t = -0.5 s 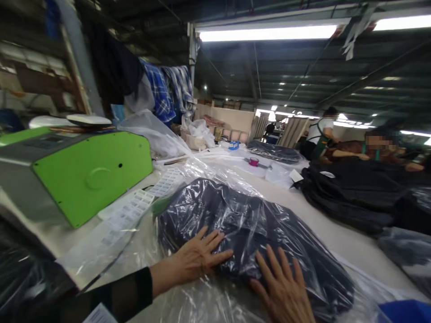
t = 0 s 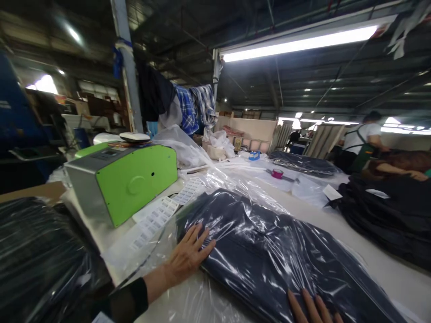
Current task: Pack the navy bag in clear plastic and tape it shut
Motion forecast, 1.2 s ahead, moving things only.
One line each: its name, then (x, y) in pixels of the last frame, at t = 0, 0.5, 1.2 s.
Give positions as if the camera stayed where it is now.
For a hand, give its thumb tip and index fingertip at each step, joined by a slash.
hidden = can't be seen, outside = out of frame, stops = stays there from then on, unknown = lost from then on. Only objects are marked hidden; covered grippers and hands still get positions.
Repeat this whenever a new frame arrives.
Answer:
clear plastic bag: (263, 265) (267, 275) (265, 282)
left hand: (201, 248)/(215, 241) (187, 240)/(203, 234) (232, 294)/(247, 268)

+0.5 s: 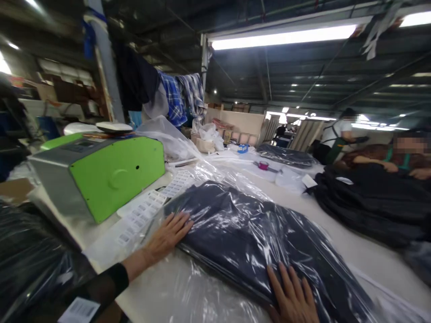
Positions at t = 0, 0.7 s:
left hand: (174, 231)/(191, 225) (218, 276)/(232, 252)

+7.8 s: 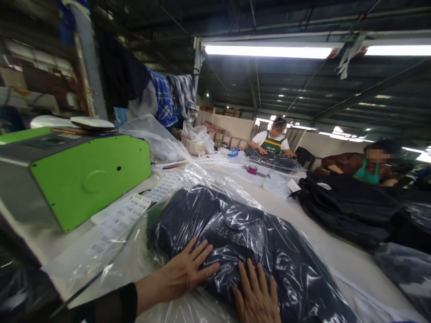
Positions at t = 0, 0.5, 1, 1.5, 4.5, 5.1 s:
navy bag: (239, 256) (240, 254) (241, 253) (248, 258) hidden (241, 250)
clear plastic bag: (232, 258) (232, 259) (231, 260) (238, 270) hidden (237, 273)

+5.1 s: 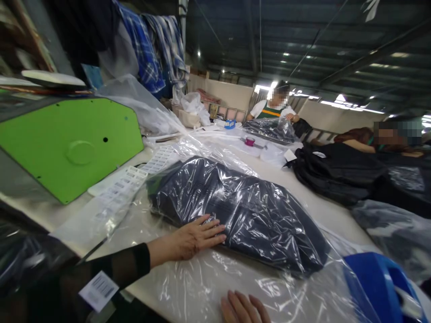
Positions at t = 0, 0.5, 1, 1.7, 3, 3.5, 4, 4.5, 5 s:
navy bag: (239, 211) (240, 211) (241, 213) (238, 208) (246, 215) (225, 206) (222, 208) (221, 206) (219, 204)
clear plastic bag: (236, 229) (236, 230) (239, 219) (233, 209) (243, 215) (225, 208) (223, 210) (222, 208) (221, 206)
left hand: (204, 243)/(224, 239) (207, 243)/(225, 239) (217, 239)/(226, 232) (172, 220)/(175, 226) (196, 193)/(199, 196) (231, 219)/(237, 220) stops

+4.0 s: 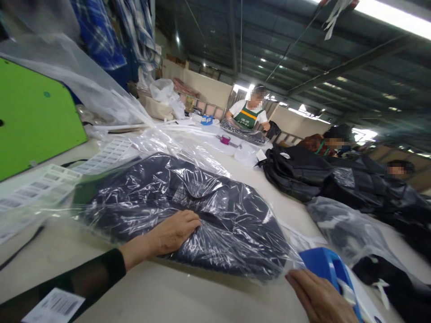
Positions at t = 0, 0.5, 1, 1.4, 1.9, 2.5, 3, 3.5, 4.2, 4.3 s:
clear plastic bag: (185, 218) (184, 215) (182, 214) (182, 213) (182, 214) (183, 213) (182, 213) stops
left hand: (193, 227)/(201, 228) (193, 227)/(201, 227) (192, 227)/(202, 226) (191, 227)/(201, 227) (191, 227)/(201, 227) (192, 227)/(201, 227) (191, 227)/(202, 226) (190, 228)/(201, 227) (199, 228)/(200, 229) (208, 227)/(200, 230)
right hand: (289, 279)/(284, 284) (288, 276)/(289, 281) (310, 273)/(305, 273) (306, 308)/(307, 289) (317, 300)/(320, 307) (322, 296)/(318, 288) (304, 290)/(303, 278) (299, 244)/(295, 252) (280, 245)/(279, 254) (280, 245)/(279, 253)

